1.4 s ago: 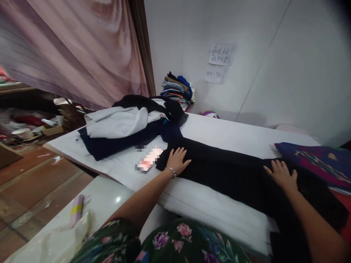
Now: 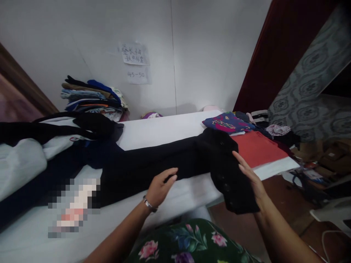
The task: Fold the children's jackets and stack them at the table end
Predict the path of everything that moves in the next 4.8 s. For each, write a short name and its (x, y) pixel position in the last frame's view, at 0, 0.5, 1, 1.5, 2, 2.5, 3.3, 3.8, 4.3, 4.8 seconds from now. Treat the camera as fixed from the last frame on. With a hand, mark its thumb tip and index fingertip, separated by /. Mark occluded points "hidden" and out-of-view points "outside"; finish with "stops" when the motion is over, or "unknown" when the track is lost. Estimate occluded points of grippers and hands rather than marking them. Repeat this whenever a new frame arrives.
left hand: (174, 176)/(177, 170) (164, 168)/(175, 171) (125, 163)/(142, 165) (137, 153)/(135, 143) (133, 139)/(130, 132) (130, 143)/(127, 137) (127, 142)/(124, 140) (150, 148)/(149, 140) (155, 156)/(150, 147) (141, 157)/(141, 156)
right hand: (239, 164)/(234, 152) (189, 180)/(185, 160) (211, 137)/(209, 133) (209, 133)/(204, 129) (204, 141)/(200, 136) (205, 145)/(204, 146) (192, 138)/(191, 133) (191, 143)/(191, 139) (203, 134)/(202, 133) (212, 142)/(206, 136)

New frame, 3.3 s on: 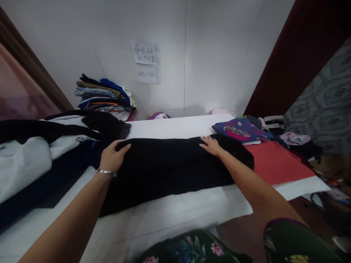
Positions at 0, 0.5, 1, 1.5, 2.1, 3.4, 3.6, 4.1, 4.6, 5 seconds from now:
black jacket: (173, 167) (175, 170) (177, 169) (179, 169) (176, 170) (177, 171) stops
left hand: (132, 147)/(130, 144) (156, 154)/(155, 146) (160, 163)/(156, 152) (146, 163)/(146, 162) (132, 161)/(123, 161) (130, 164)/(132, 153) (156, 155)/(156, 145) (166, 168)/(164, 156) (165, 168)/(163, 157) (163, 169)/(161, 158)
right hand: (201, 145)/(200, 139) (199, 150)/(200, 145) (213, 141)/(212, 140) (223, 151)/(217, 144) (219, 144)/(217, 144) (218, 143)/(217, 145) (217, 141)/(217, 143) (215, 140)/(214, 133) (205, 153)/(205, 147) (208, 151)/(209, 144)

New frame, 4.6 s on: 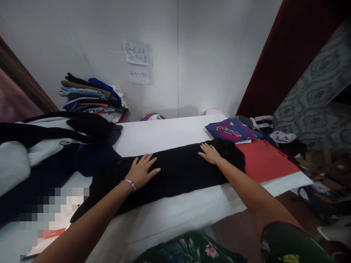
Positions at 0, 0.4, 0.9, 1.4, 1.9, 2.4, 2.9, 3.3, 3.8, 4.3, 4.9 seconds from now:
right hand: (199, 153)/(199, 147) (202, 151)/(203, 144) (220, 146)/(218, 138) (221, 144)/(218, 142) (216, 147)/(218, 147) (222, 155)/(217, 155) (217, 145)/(217, 141) (218, 145)/(216, 136) (208, 140)/(207, 132) (205, 150)/(206, 145) (175, 165)/(174, 157)

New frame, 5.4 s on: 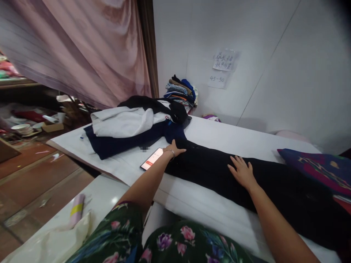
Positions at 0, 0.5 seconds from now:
black jacket: (220, 172) (231, 175)
right hand: (229, 165)/(230, 157) (211, 171)/(212, 160)

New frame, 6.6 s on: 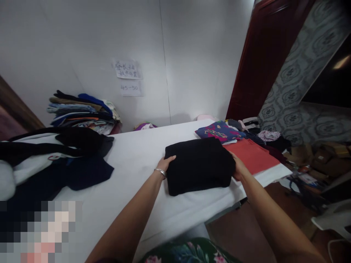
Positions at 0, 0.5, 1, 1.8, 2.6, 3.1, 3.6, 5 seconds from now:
black jacket: (199, 165) (164, 179) (163, 178) (161, 181) (165, 183) (163, 184) (166, 180) (166, 180)
left hand: (175, 155)/(174, 156) (141, 170)/(138, 171) (159, 155)/(155, 153) (161, 158)/(158, 157) (162, 154)/(158, 160) (161, 154)/(157, 160) (158, 153)/(157, 150) (140, 211)/(144, 192)
right hand: (226, 156)/(224, 150) (201, 174)/(200, 165) (179, 147)/(179, 143) (172, 158)/(177, 158) (173, 150)/(175, 147) (176, 172)/(179, 160) unknown

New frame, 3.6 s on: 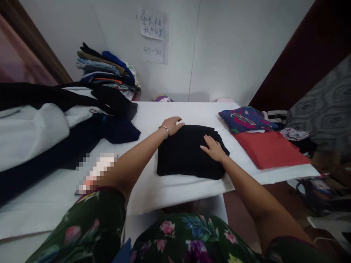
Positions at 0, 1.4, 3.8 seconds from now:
left hand: (184, 125)/(182, 122) (167, 169)/(171, 155) (166, 143)/(166, 143)

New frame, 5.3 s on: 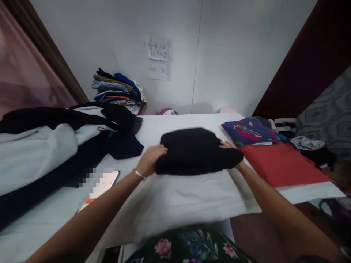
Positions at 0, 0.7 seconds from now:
black jacket: (195, 151) (195, 166)
left hand: (163, 159)/(167, 154) (188, 156)/(183, 145)
right hand: (222, 152)/(219, 147) (200, 150)/(199, 139)

